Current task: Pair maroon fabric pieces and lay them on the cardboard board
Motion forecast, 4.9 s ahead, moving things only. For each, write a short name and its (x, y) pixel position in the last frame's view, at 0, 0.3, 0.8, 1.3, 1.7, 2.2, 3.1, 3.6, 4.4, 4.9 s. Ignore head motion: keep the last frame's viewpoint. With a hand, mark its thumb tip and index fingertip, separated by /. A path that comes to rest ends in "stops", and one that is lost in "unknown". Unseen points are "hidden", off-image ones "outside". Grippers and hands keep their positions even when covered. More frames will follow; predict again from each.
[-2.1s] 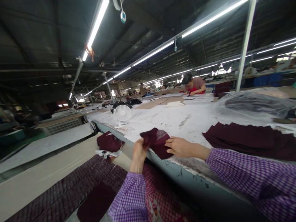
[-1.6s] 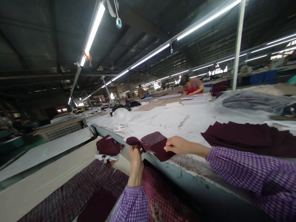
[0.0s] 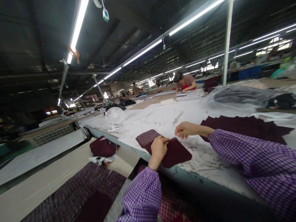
maroon fabric piece: (175, 153) (176, 153) (176, 152) (177, 152) (177, 153) (175, 152) (173, 153) (173, 151) (199, 126) (211, 129)
left hand: (167, 142)/(172, 139) (167, 142)/(171, 140) (165, 141)/(170, 141) (165, 142)/(172, 142) (166, 142)/(172, 143) (159, 144)/(162, 145) (155, 146)/(158, 147) (152, 142)/(155, 143) (165, 154)/(160, 146) (152, 146)/(156, 149)
right hand: (177, 137)/(177, 137) (180, 137)/(177, 139) (177, 137)/(177, 140) (178, 139)/(177, 142) (179, 137)/(174, 139) (181, 143)/(172, 146) (174, 141)/(163, 145) (170, 144)/(163, 140) (197, 115)/(199, 118) (198, 111)/(199, 112)

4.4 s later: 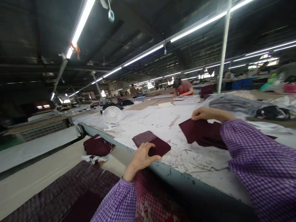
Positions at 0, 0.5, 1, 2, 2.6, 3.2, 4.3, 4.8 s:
maroon fabric piece: (194, 130) (205, 134) hidden hidden hidden hidden hidden hidden
maroon fabric piece: (159, 147) (156, 145) (149, 143) (126, 141) (157, 141) hidden (167, 178) (150, 146)
left hand: (160, 155)/(156, 147) (149, 147)/(152, 150) (143, 140)/(145, 144) (123, 136)/(122, 136) (159, 156)/(159, 154) (163, 167)/(165, 174) (151, 164)/(151, 168) (145, 142)/(147, 143)

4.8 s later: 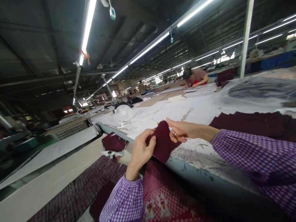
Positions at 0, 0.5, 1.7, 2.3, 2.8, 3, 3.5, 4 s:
maroon fabric piece: (161, 142) (167, 150) (180, 155) (183, 150) stops
left hand: (155, 138)/(157, 139) (155, 141)/(160, 145) (178, 141)/(178, 142) (177, 140)/(179, 138) (174, 138)/(178, 138) (173, 140)/(180, 139) (174, 139)/(180, 140) (165, 143)/(169, 143)
right hand: (166, 118)/(162, 137) (171, 136)/(166, 134) (184, 131)/(182, 133) (186, 135)/(182, 137) (184, 135)/(182, 137) (183, 136)/(183, 139) (182, 135)/(177, 137) (185, 139)/(178, 142)

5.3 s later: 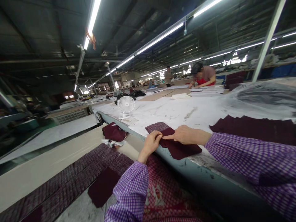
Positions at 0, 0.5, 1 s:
maroon fabric piece: (181, 147) (205, 128) (230, 129)
left hand: (161, 135)/(163, 137) (172, 146)/(168, 138) (173, 142)/(170, 142)
right hand: (176, 138)/(166, 136) (204, 119)/(202, 118) (219, 104)/(216, 104)

